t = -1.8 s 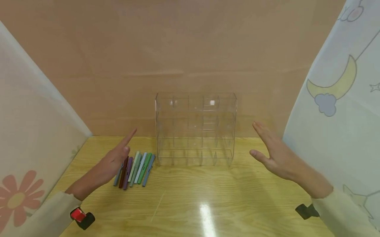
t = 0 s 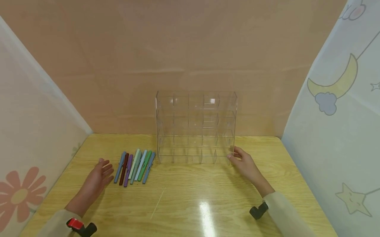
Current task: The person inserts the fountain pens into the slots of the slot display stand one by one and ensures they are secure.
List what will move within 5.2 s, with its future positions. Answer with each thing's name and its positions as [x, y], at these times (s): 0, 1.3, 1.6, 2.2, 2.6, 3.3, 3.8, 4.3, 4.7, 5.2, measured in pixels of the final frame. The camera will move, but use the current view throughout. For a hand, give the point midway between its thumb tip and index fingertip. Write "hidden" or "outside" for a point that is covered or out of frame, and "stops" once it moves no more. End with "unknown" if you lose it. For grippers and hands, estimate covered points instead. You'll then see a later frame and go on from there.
blue fountain pen: [119, 167] [119, 167] [121, 167] [115, 167] [113, 168] [105, 167] [101, 160] [105, 156] [115, 152] [138, 154]
left hand: [104, 160] [116, 163] [118, 163] [115, 166] [114, 169] [105, 163] [102, 155] [105, 153] [114, 151] [140, 153]

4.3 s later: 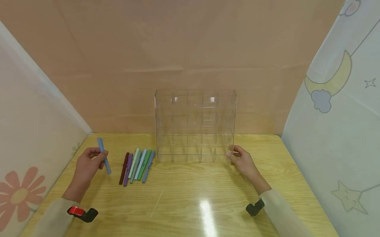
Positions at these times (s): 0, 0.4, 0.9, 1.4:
blue fountain pen: [104, 156] [114, 152] [137, 153] [160, 158]
left hand: [104, 153] [114, 150] [139, 152] [161, 156]

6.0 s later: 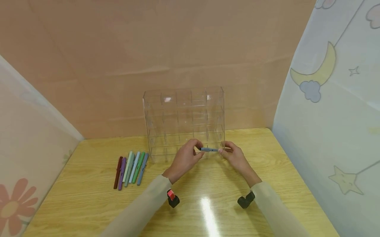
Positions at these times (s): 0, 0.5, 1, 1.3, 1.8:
left hand: [207, 152] [206, 151] [205, 151] [197, 151] [179, 156]

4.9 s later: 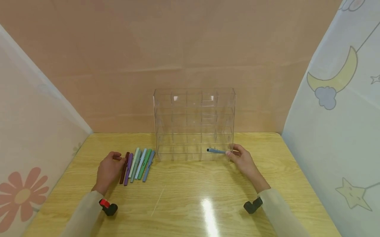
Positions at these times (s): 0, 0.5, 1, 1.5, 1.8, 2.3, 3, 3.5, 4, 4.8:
dark red fountain pen: [125, 168] [124, 168] [122, 168] [121, 168] [118, 167] [114, 165] [114, 164] [117, 161] [119, 159] [129, 154]
left hand: [122, 159] [124, 158] [124, 159] [124, 159] [121, 159] [117, 156] [117, 156] [117, 155] [119, 152] [130, 148]

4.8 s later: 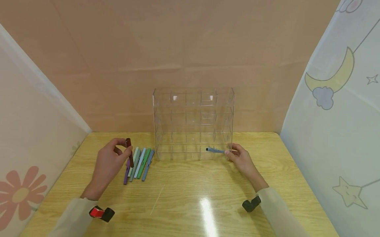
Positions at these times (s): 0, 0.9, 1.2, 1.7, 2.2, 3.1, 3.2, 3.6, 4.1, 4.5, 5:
dark red fountain pen: [130, 153] [148, 149] [153, 148] [163, 144] [172, 143] [187, 144] [189, 144] [194, 145] [197, 143] [198, 145] [199, 148]
left hand: [130, 147] [149, 144] [154, 143] [163, 141] [172, 140] [189, 141] [190, 141] [196, 142] [199, 141] [199, 142] [201, 147]

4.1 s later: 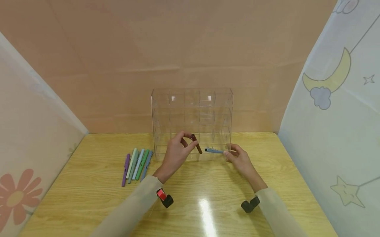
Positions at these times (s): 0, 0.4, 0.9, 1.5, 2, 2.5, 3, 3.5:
dark red fountain pen: [197, 144] [197, 145] [198, 149] stops
left hand: [198, 141] [199, 143] [201, 148] [197, 148] [195, 150] [196, 151] [199, 153] [196, 151]

